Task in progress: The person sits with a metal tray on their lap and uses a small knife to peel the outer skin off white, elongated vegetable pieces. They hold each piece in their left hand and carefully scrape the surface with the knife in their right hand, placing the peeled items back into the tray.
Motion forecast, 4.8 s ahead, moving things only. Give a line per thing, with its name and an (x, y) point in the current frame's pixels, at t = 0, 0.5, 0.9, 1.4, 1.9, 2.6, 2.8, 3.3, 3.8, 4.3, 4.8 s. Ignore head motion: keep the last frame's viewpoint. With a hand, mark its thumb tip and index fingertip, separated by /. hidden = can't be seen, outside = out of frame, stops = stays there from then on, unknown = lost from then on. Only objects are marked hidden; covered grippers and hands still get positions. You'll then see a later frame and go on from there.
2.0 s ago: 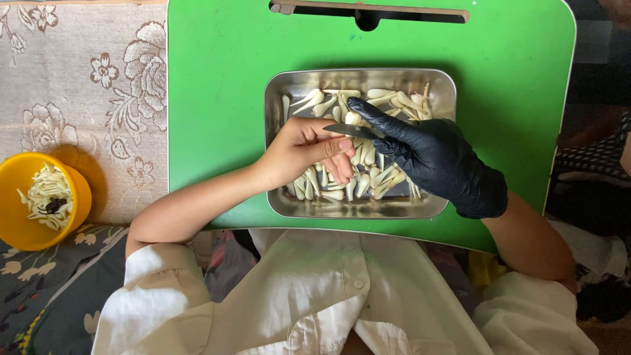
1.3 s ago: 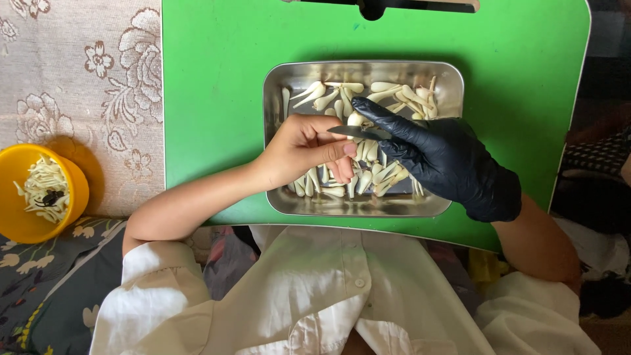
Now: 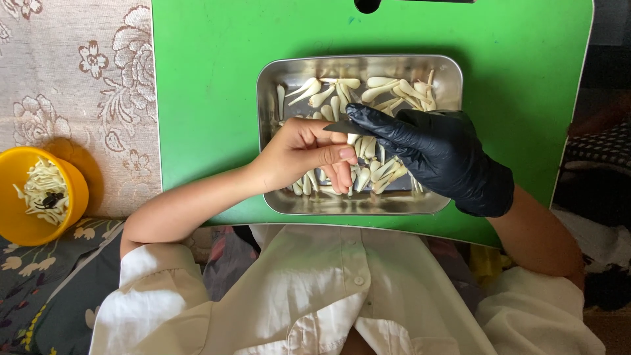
small knife with orange handle: (359, 129) (373, 136) (370, 124) (363, 143) (364, 139) (364, 142) (368, 133) (372, 136) (362, 138) (364, 145) (360, 139)
right hand: (395, 135)/(362, 115) (391, 147)/(383, 84) (395, 140)/(375, 91) (385, 152)/(364, 111) (394, 148)/(365, 112) (388, 147)/(364, 114) (398, 141)/(367, 110) (391, 147)/(368, 114) (404, 144)/(365, 120) (390, 157)/(364, 116) (393, 148)/(360, 120)

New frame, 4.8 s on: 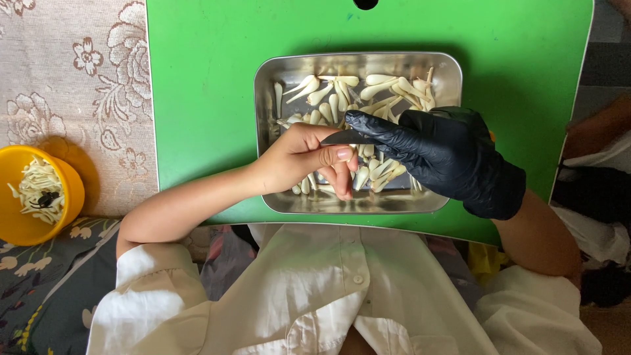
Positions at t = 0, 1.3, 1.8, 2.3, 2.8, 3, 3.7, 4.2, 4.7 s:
small knife with orange handle: (360, 138) (365, 143) (366, 140) (365, 139) (365, 138) (365, 153) (366, 145) (393, 115) (379, 133)
white elongated vegetable bulb: (353, 145) (352, 128) (353, 128) (353, 127) (354, 129) (354, 136) (354, 134) (352, 143) (320, 132)
left hand: (346, 152)/(350, 169) (339, 163)/(352, 165) (345, 152)/(351, 168) (345, 150)/(351, 169) (347, 154)/(351, 170) (337, 162)/(353, 171) (332, 160)/(348, 167) (343, 158)/(344, 176) (303, 153)/(307, 150)
right hand: (393, 147)/(360, 119) (394, 154)/(367, 111) (392, 154)/(365, 115) (392, 151)/(367, 112) (392, 151)/(364, 116) (390, 165)/(363, 122) (400, 160)/(364, 120) (409, 134)/(381, 91) (400, 145)/(379, 96)

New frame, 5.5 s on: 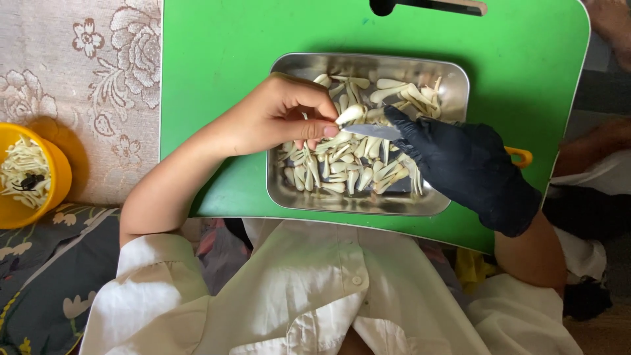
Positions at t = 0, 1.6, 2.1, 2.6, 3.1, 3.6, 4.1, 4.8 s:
small knife with orange handle: (383, 132) (399, 134) (390, 140) (376, 140) (383, 115) (376, 108) stops
right hand: (413, 144)/(396, 105) (425, 150)/(422, 133) (412, 154)/(416, 144) (401, 151)/(390, 128) (422, 136)/(401, 101) (409, 126)/(397, 95) (409, 133)/(399, 99) (409, 134)/(400, 106)

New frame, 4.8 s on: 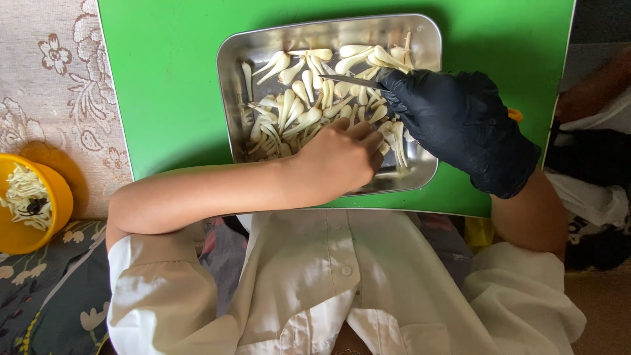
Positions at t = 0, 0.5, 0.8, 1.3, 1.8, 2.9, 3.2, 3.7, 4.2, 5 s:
small knife with orange handle: (361, 82) (362, 81) (366, 71) (346, 131) (343, 147) (343, 140) (346, 140) (341, 163) (339, 167) (340, 168)
white elongated vegetable bulb: hidden hidden (370, 145) (320, 104) (339, 132) (335, 131) (337, 130) (332, 135) (332, 140) (333, 142)
left hand: (359, 160)/(365, 150) (373, 147)/(374, 144) (355, 155)/(355, 153) (314, 121)/(327, 107) (327, 146)/(331, 133) (327, 153)/(326, 137) (328, 150)/(336, 134) (322, 140)/(328, 129) (324, 143)/(327, 133) (324, 144)/(327, 137)
right hand: (403, 105)/(388, 74) (402, 103)/(387, 74) (389, 84)/(375, 37) (378, 144)/(353, 96) (373, 157)/(345, 109) (380, 160)/(337, 115) (380, 162)/(341, 111) (363, 172)/(340, 111) (360, 173)/(336, 115) (364, 180)/(335, 121)

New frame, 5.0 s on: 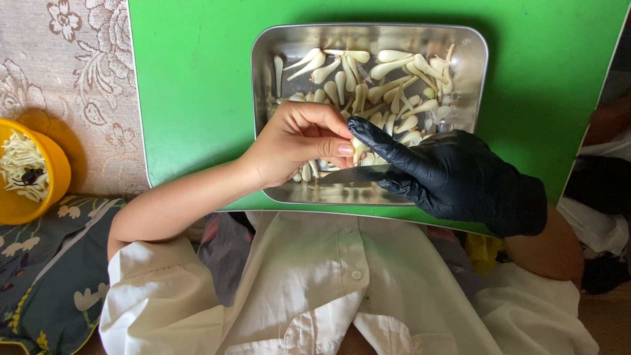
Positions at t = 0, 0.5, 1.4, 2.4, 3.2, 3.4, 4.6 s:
right hand: (383, 188)/(362, 126) (390, 187)/(368, 123) (394, 177)/(363, 125) (405, 177)/(365, 123) (385, 188)/(360, 132) (388, 181)/(360, 130) (396, 183)/(360, 139)

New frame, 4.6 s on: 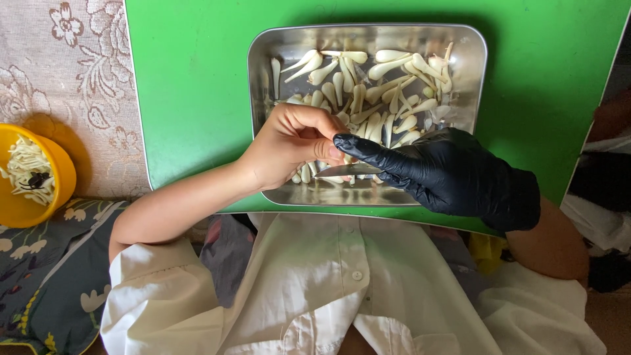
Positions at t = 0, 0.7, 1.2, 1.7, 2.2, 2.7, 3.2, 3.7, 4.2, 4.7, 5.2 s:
small knife with orange handle: (357, 170) (357, 172) (358, 171) (353, 174) (352, 173) (354, 168) (363, 157) (355, 155) (356, 154) (360, 143) (360, 137)
white elongated vegetable bulb: (348, 158) (349, 157) (348, 158) (348, 145) (349, 145) (350, 143) (351, 140) (353, 144) stops
left hand: (342, 152)/(340, 148) (340, 155)/(339, 148) (341, 155)/(341, 144) (340, 153)/(346, 138) (340, 153)/(349, 141) (339, 151)/(344, 142) (339, 144)/(345, 135) (345, 148)/(360, 123) (346, 155)/(362, 128) (348, 160)/(362, 143) (349, 161)/(363, 145)
right hand: (395, 183)/(358, 140) (387, 189)/(357, 139) (397, 176)/(358, 140) (396, 182)/(352, 153) (398, 168)/(349, 159) (402, 170)/(356, 146) (391, 179)/(368, 122) (393, 171)/(359, 136) (393, 165)/(358, 134) (402, 150)/(363, 122) (399, 151)/(367, 117)

